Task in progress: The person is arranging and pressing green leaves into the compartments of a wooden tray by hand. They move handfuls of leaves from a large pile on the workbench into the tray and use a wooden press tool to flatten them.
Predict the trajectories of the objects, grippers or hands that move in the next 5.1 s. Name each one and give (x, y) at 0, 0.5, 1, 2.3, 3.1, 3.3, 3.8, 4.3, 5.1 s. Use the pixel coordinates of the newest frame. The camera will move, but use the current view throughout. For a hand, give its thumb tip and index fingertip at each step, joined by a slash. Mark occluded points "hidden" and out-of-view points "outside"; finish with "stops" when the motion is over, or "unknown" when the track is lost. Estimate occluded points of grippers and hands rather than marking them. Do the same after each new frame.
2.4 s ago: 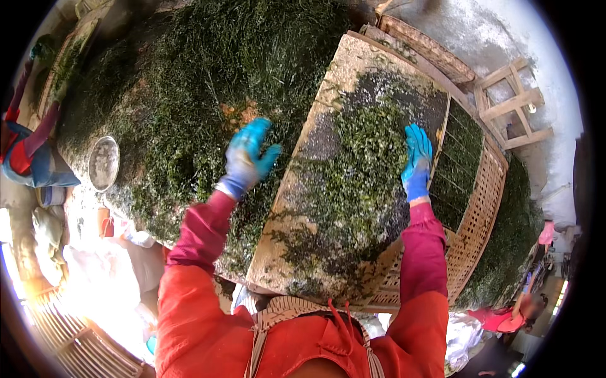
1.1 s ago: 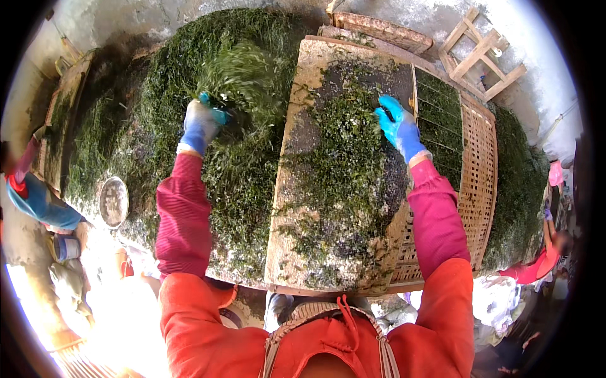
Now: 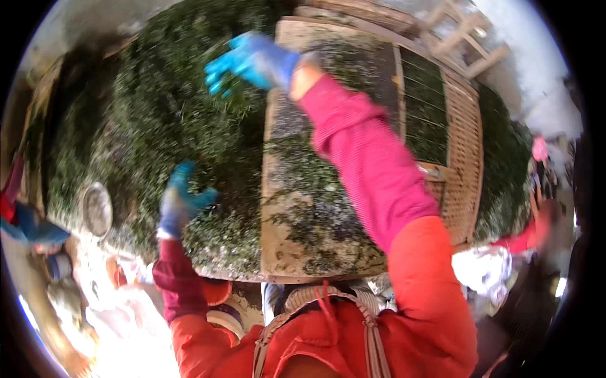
bunch of green leaves: (232, 102) (216, 97) (365, 230) (420, 185) (415, 185) (441, 188) (426, 188) (411, 188) (410, 184)
left hand: (213, 193)/(195, 168) (217, 164)/(216, 163) (351, 196)/(365, 186) (401, 203)/(400, 185) (403, 205)/(402, 185) (404, 206)/(401, 188) (408, 201)/(412, 186) (401, 205)/(402, 197) (405, 200)/(401, 183)
right hand: (215, 68)/(207, 62) (255, 9)/(240, 22) (364, 241)/(357, 238) (436, 192)/(437, 184) (431, 195)/(432, 185) (411, 187)/(414, 171) (367, 63)/(361, 51) (432, 174)/(425, 170) (411, 199)/(408, 185)

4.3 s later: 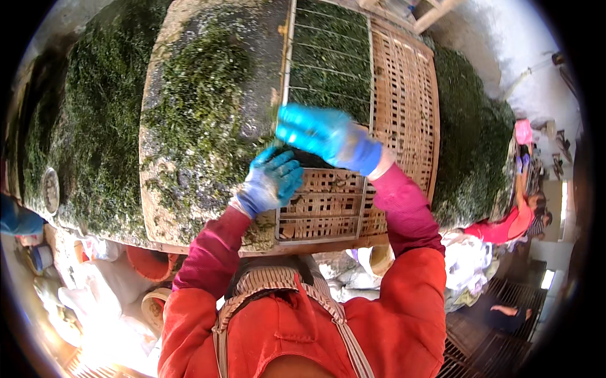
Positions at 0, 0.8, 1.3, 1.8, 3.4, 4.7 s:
bunch of green leaves: (308, 159) (310, 155) (305, 152) (322, 154) hidden (340, 158)
left hand: (292, 180)/(298, 171) (297, 174)/(293, 153) (289, 176)/(287, 155) (277, 149)/(275, 125) (309, 181)/(312, 166) (290, 176)/(298, 153)
right hand: (304, 134)/(279, 127) (318, 174)/(309, 156) (312, 174)/(307, 156) (277, 172)/(275, 158) (195, 89)/(179, 81) (242, 168)/(219, 166)

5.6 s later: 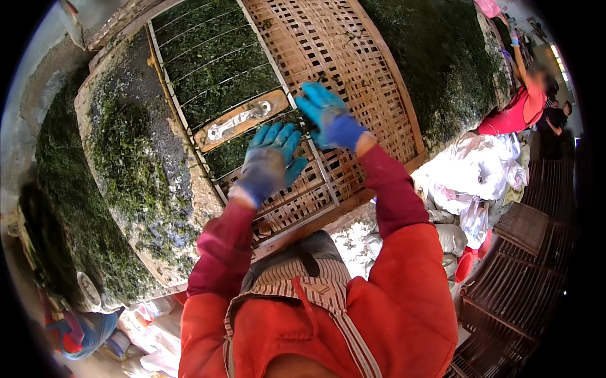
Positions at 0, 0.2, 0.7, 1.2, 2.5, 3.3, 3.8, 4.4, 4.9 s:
wooden press with metal handle: (240, 119) (240, 119) (240, 119) (240, 119) (241, 116) (251, 145) stops
bunch of green leaves: (237, 151) (233, 154) (249, 145) (243, 147) (242, 120) stops
bunch of green leaves: hidden hidden hidden hidden hidden hidden (106, 189) (70, 217) (80, 207)
left hand: (297, 158)/(290, 132) (304, 152)/(294, 132) (220, 170)/(201, 151) (237, 168)/(211, 148) (230, 126)/(223, 124) (119, 206)/(97, 192) (123, 198)/(122, 187) (66, 227)/(68, 222) (79, 229)/(72, 223)
right hand: (314, 125)/(299, 98) (291, 123)/(286, 120) (298, 140)/(285, 120) (275, 153)/(258, 143) (315, 110)/(308, 99) (264, 105)/(261, 87) (152, 208)/(139, 197) (107, 201)/(85, 180) (96, 216)/(99, 209)

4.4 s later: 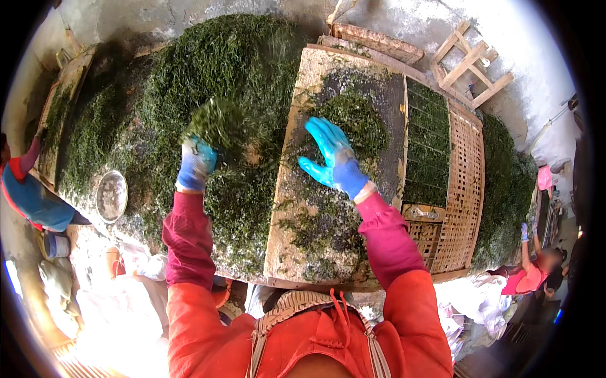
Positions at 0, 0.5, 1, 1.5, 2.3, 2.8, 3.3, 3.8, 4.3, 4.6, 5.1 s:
bunch of green leaves: (216, 123) (229, 127) (253, 149) (246, 83) (373, 259) (389, 225) (413, 228) (404, 228) (411, 229) (415, 230) (405, 228)
small tuft of green leaves: hidden hidden hidden hidden hidden hidden hidden hidden (367, 141) (448, 107) (394, 223)
left hand: (197, 125)/(207, 124) (208, 142)/(194, 127) (225, 157)/(205, 126) (231, 171)/(228, 174) (364, 227)/(376, 226) (371, 202)/(354, 188) (392, 223)/(401, 199) (399, 247)/(403, 235) (401, 249)/(409, 237) (398, 247)/(405, 233) (392, 252)/(402, 241)
right hand: (302, 160)/(307, 124) (244, 152)/(241, 148) (239, 125)/(240, 126) outside/(229, 11) (375, 267)/(370, 272) (407, 231)/(407, 228) (456, 218)/(457, 211) (397, 192)/(401, 173) (377, 144)/(376, 127) (471, 112)/(473, 91) (417, 233)/(410, 230)

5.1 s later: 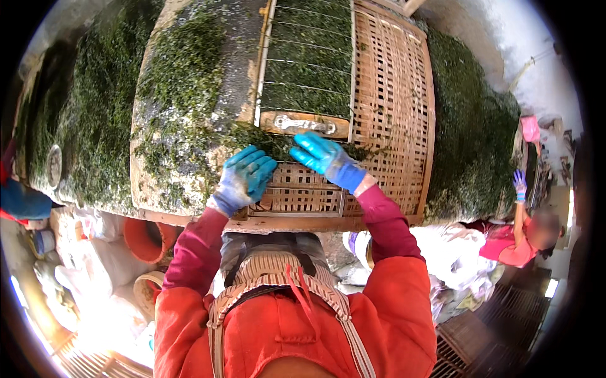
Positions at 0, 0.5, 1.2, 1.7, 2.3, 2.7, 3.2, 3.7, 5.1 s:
bunch of green leaves: (282, 146) (292, 148) (282, 149) (307, 146) (294, 148) (316, 152) (319, 152) (324, 151) (289, 147)
left hand: (264, 178)/(274, 163) (270, 171)/(273, 154) (237, 156)/(236, 118) (311, 126)/(335, 89) (309, 184)/(312, 164) (231, 166)/(233, 144) (213, 168)/(210, 149) (273, 163)/(281, 151) (310, 178)/(314, 155)
right hand: (313, 156)/(293, 150) (307, 168)/(303, 151) (292, 172)/(287, 156) (276, 172)/(274, 167) (311, 167)/(312, 150) (270, 167)/(264, 148) (281, 146)/(279, 138) (258, 137)/(249, 123) (337, 171)/(330, 154)

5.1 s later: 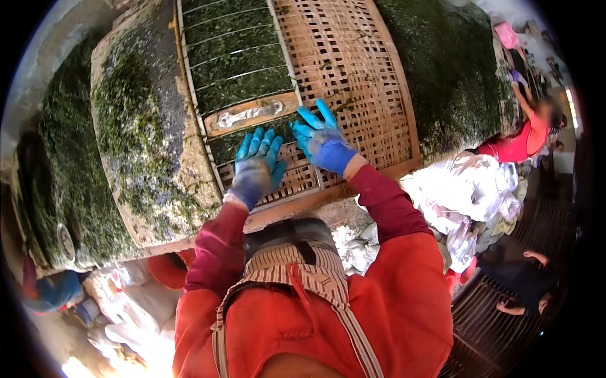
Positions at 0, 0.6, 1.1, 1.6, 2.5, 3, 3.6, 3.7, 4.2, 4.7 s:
wooden press with metal handle: (251, 113) (251, 113) (251, 113) (251, 113) (248, 111) (270, 136) (258, 142) hidden hidden hidden
bunch of green leaves: (248, 140) (239, 144) (262, 138) (241, 140) (263, 137) hidden hidden hidden hidden hidden
bunch of green leaves: hidden hidden hidden hidden hidden hidden hidden hidden (107, 157) (48, 167)
left hand: (279, 162)/(275, 138) (300, 155)/(293, 139) (244, 162)/(235, 141) (264, 168)/(251, 144) (230, 111)/(227, 107) (257, 136)/(254, 112) (118, 176)/(96, 160) (123, 178)/(104, 153) (110, 170)/(107, 157) (45, 175)/(42, 155)
right hand: (309, 145)/(294, 131) (279, 128)/(280, 123) (300, 146)/(286, 124) (263, 151)/(247, 136) (312, 122)/(301, 113) (271, 106)/(266, 91) (259, 105)/(255, 90) (252, 102)/(249, 88) (225, 119)/(220, 104) (76, 178)/(67, 142)

